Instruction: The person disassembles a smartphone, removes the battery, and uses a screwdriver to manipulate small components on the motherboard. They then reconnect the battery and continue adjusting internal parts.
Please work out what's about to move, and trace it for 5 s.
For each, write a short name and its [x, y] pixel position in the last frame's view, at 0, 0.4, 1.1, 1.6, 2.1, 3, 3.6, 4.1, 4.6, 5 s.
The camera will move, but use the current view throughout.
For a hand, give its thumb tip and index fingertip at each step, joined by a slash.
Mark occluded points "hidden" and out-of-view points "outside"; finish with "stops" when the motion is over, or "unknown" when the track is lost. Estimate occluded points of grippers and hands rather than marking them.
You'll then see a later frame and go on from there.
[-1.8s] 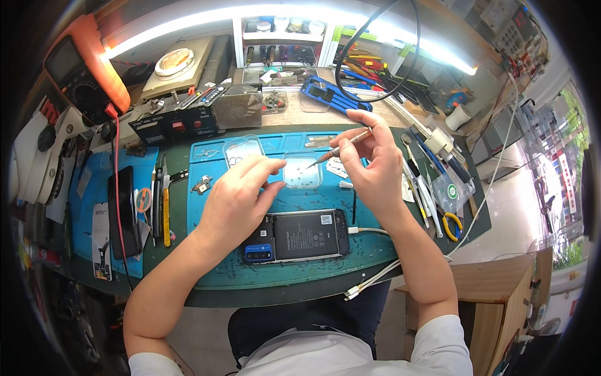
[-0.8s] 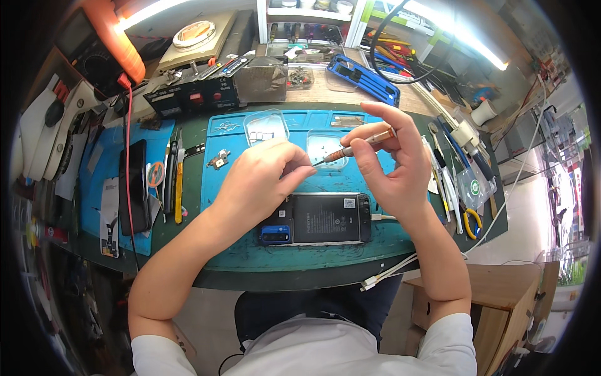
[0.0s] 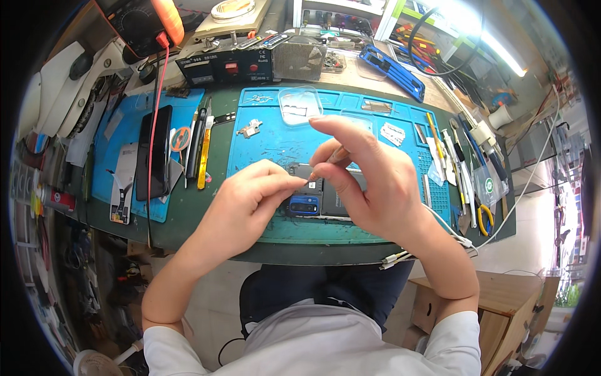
slim copper and silver precision screwdriver: [331, 162] [330, 164] [311, 179] [313, 171] [308, 168] [396, 108] [379, 120] [346, 130] [329, 138] [317, 137]
left hand: [287, 193]/[298, 184] [280, 199]/[302, 187] [281, 205]/[303, 189] [280, 196]/[296, 182] [273, 188]/[289, 176] [313, 130]/[319, 113] [329, 145]/[326, 138] [298, 153]/[290, 148] [293, 165]/[287, 157] [287, 172]/[295, 161]
right hand: [319, 165]/[313, 114] [318, 172]/[305, 121] [321, 180]/[298, 153] [306, 179]/[283, 129] [303, 180]/[273, 127] [397, 100]/[408, 74] [379, 117]/[392, 76] [345, 131]/[353, 82] [326, 140]/[324, 95] [314, 140]/[307, 103]

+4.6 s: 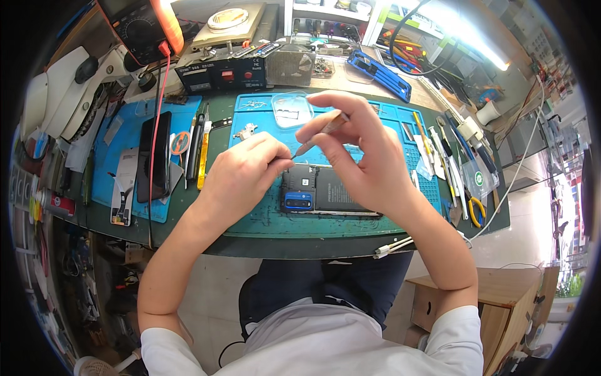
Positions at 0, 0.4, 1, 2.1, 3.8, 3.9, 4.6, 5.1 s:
slim copper and silver precision screwdriver: [319, 136] [309, 137] [303, 135] [337, 111] [330, 150] [331, 156] [315, 175] [305, 188]
left hand: [287, 165]/[282, 158] [281, 172]/[289, 162] [283, 172]/[287, 163] [283, 174]/[284, 164] [298, 186]/[291, 179] [297, 191]/[292, 183] [281, 214]/[296, 201] [281, 207]/[292, 194]
right hand: [317, 138]/[313, 97] [306, 140]/[299, 105] [299, 141]/[285, 102] [343, 106]/[342, 62] [324, 156]/[316, 103] [323, 161]/[314, 109] [301, 206]/[277, 174] [300, 196]/[276, 151]

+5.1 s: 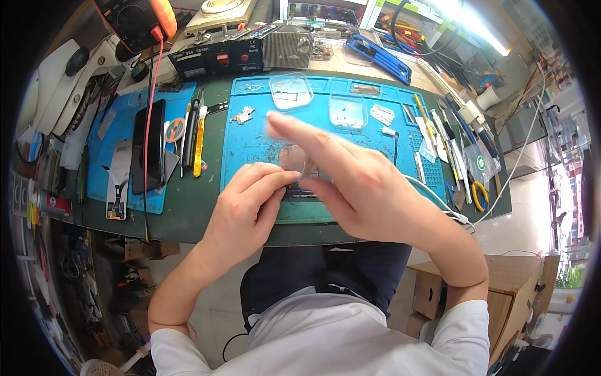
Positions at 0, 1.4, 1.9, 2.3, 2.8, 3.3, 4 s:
slim copper and silver precision screwdriver: [307, 169] [320, 146] [374, 97] [371, 97] [352, 119] [336, 132] [296, 158]
left hand: [281, 192]/[293, 178] [278, 191]/[291, 178] [277, 192]/[293, 178] [278, 184]/[290, 172] [300, 160]/[296, 146] [291, 166]/[289, 159] [272, 193]/[283, 179]
right hand: [302, 178]/[276, 131] [324, 147]/[309, 85] [378, 90]/[385, 62] [372, 92]/[380, 62] [351, 118]/[363, 69] [329, 138]/[330, 90] [297, 170]/[273, 136]

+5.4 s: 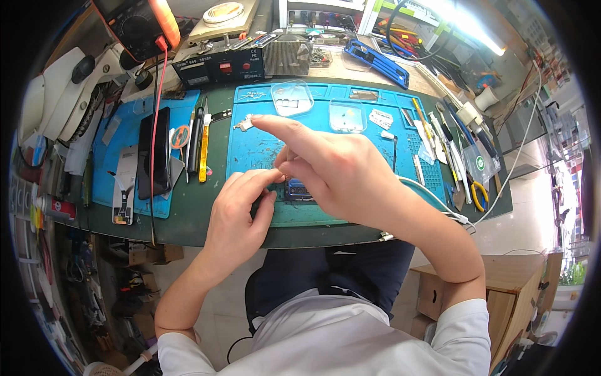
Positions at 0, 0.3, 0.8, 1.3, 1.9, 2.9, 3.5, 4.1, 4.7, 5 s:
slim copper and silver precision screwdriver: [289, 157] [297, 148] [374, 101] [368, 107] [338, 132] [343, 121] [327, 134] [328, 125] [328, 122] [379, 101]
left hand: [269, 196]/[278, 176] [267, 196]/[279, 174] [268, 198]/[281, 173] [283, 186]/[287, 160] [299, 166]/[293, 162] [307, 160]/[302, 151] [300, 164]/[311, 153] [300, 165]/[307, 150] [299, 166]/[305, 151] [299, 158]/[304, 142]
right hand: [284, 170]/[259, 116] [300, 148]/[282, 93] [378, 93]/[384, 67] [372, 97]/[378, 66] [331, 129]/[339, 75] [340, 124]/[338, 78] [328, 137]/[309, 108] [319, 128]/[314, 79] [335, 112]/[321, 67] [383, 90]/[388, 64]

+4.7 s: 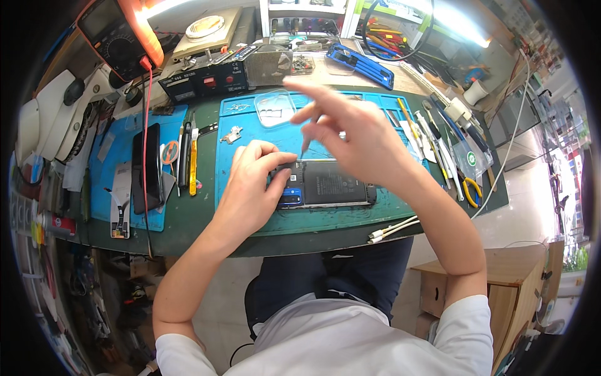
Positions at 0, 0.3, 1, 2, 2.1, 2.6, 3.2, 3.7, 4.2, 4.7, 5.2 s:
slim copper and silver precision screwdriver: [311, 130] [364, 104] [337, 120] [320, 140] [320, 148] [325, 178] [311, 185] [309, 183] [329, 152] [357, 105] [330, 132]
left hand: [287, 174]/[292, 159] [286, 166]/[291, 150] [294, 158]/[293, 142] [280, 174]/[276, 169] [286, 182]/[282, 176] [296, 217]/[304, 198] [277, 203]/[294, 187] [279, 202]/[293, 187] [279, 202]/[294, 187] [279, 166]/[289, 153] [293, 160]/[289, 149]
right hand: [318, 119]/[301, 76] [367, 93]/[372, 66] [339, 111]/[345, 74] [312, 141]/[308, 86] [315, 150]/[309, 96] [317, 187]/[303, 145] [305, 212]/[286, 158] [307, 196]/[283, 146] [332, 149]/[318, 98] [362, 100]/[366, 75] [329, 132]/[332, 86]

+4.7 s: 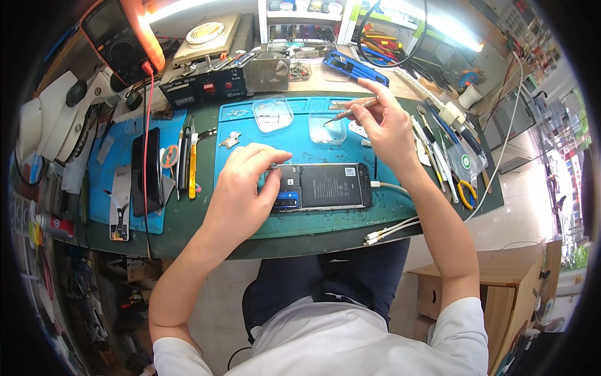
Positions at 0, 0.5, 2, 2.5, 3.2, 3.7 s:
slim copper and silver precision screwdriver: [351, 111] [325, 137] [279, 141] [274, 140] [353, 116] [364, 117]
left hand: [275, 171]/[285, 158] [289, 164]/[285, 154] [260, 183]/[268, 163] [259, 183]/[267, 166] [270, 164]/[273, 139] [278, 161]/[282, 137]
right hand: [356, 106]/[360, 81] [324, 137]/[326, 93] [269, 152]/[257, 107] [272, 149]/[252, 103] [356, 107]/[360, 79] [368, 106]/[370, 81]

